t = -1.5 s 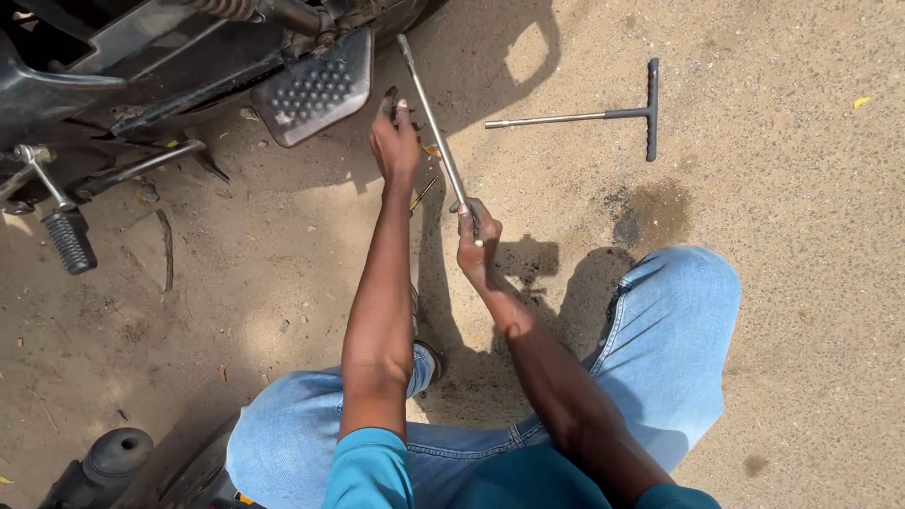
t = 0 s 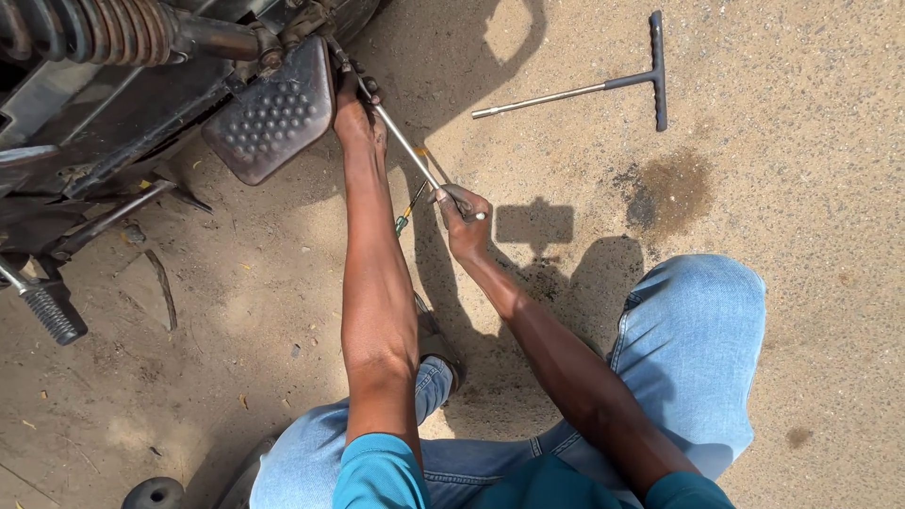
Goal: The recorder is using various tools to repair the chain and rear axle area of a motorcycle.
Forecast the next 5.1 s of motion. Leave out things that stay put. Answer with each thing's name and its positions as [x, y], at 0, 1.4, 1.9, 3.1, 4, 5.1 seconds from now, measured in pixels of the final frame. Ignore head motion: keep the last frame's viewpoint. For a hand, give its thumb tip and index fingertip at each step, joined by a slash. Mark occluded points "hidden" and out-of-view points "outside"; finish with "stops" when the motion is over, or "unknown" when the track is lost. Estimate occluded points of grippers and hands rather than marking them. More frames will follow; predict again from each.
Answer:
long steel T-handle socket wrench: [406, 144] [394, 150] [390, 206] [166, 375] [163, 373] [162, 347]
left hand: [351, 70]/[349, 64] [369, 114]/[370, 126] [373, 177]/[371, 169] [199, 451]/[198, 434] [201, 448]/[200, 422] [216, 413]/[219, 402]
right hand: [436, 192]/[431, 201] [434, 204]/[427, 206] [418, 273]/[419, 257] [228, 381]/[226, 374] [229, 379]/[226, 376] [227, 384]/[230, 364]

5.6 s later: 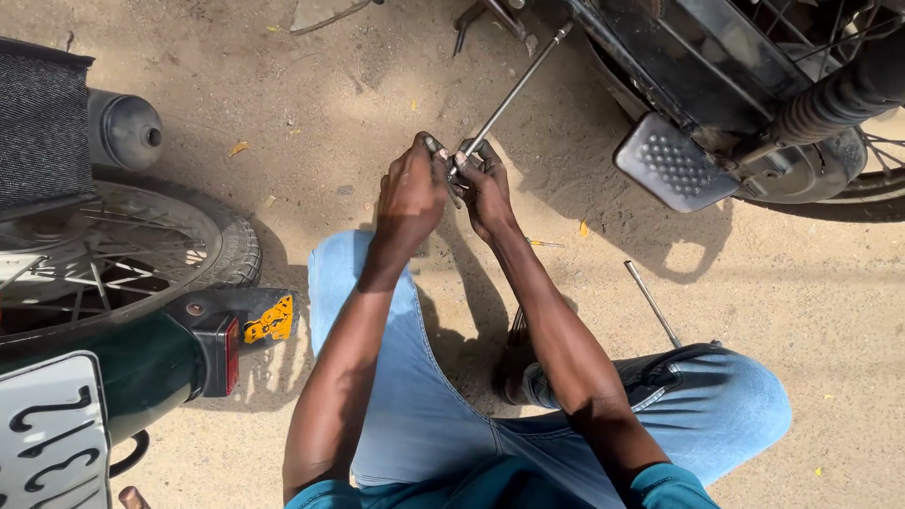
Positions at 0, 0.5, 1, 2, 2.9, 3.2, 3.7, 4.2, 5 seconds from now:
long steel T-handle socket wrench: [509, 99] [519, 92] [531, 91] [533, 84] [540, 79] [544, 87] [525, 113] [527, 122] [530, 125]
left hand: [438, 161]/[430, 152] [452, 175]/[429, 152] [464, 172]/[449, 150] [475, 162]/[469, 152] [484, 157]/[486, 154] [495, 158]/[490, 153] [456, 158]/[466, 164] [459, 164]/[461, 161] [484, 171]/[504, 177]
right hand: [460, 161]/[464, 147] [470, 164]/[473, 150] [483, 159]/[486, 150] [487, 152]/[492, 135] [518, 91]/[510, 101] [524, 88]/[528, 106] [500, 119]/[493, 123] [493, 173]/[478, 171] [464, 196]/[454, 196]

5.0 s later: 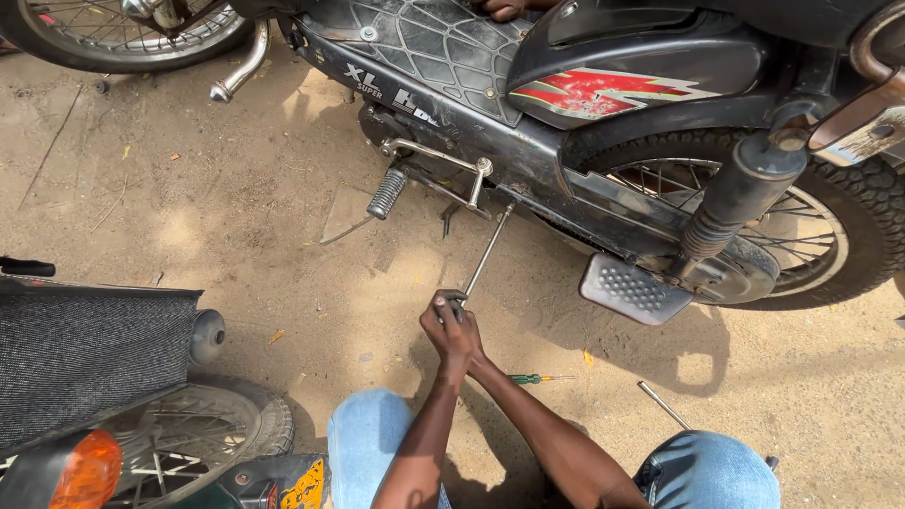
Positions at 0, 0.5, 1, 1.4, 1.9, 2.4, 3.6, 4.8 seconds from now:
left hand: [438, 298]/[459, 300] [465, 304]/[478, 307] [433, 284]/[486, 294] [473, 289]/[506, 298] [489, 304]/[494, 294] [481, 278]/[487, 283] [526, 302]/[529, 281] [533, 308]/[525, 286]
right hand: [449, 318]/[443, 319] [466, 314]/[448, 320] [452, 312]/[448, 317] [463, 309]/[458, 307] [462, 322]/[456, 332] [467, 305]/[462, 302] [466, 280]/[455, 275] [461, 275]/[450, 291]

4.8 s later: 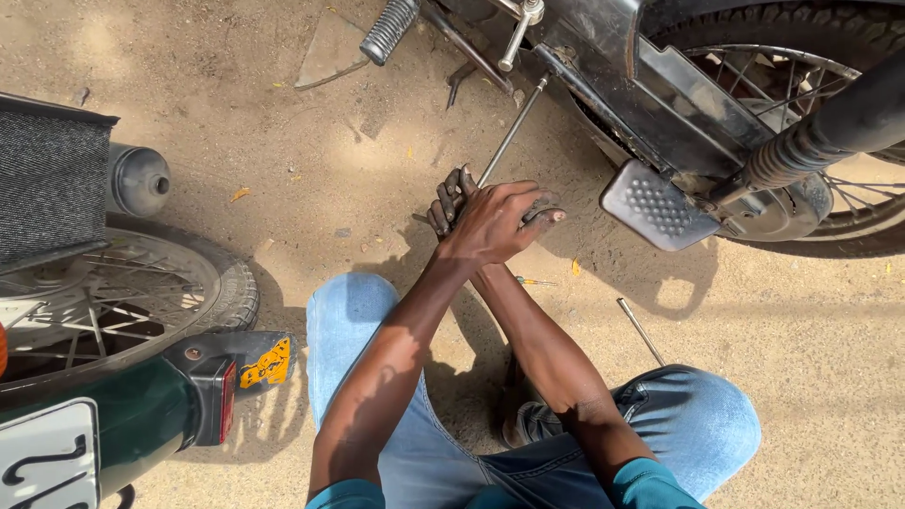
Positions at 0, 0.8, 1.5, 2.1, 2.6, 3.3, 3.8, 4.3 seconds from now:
long steel T-handle socket wrench: [502, 148] [505, 150] [507, 148] [503, 156] [487, 152] [482, 144] [504, 164] [495, 170]
left hand: [553, 226]/[545, 198] [560, 225]/[556, 197] [551, 216]/[547, 188] [586, 271]/[593, 205] [573, 250]/[571, 208] [466, 136]/[458, 111] [512, 36]/outside [499, 40]/outside
right hand: [473, 174]/[457, 191] [470, 169]/[461, 195] [471, 172]/[461, 201] [465, 172]/[460, 200] [458, 173]/[451, 203] [442, 198]/[448, 183] [470, 205]/[468, 219] [468, 210]/[464, 224]

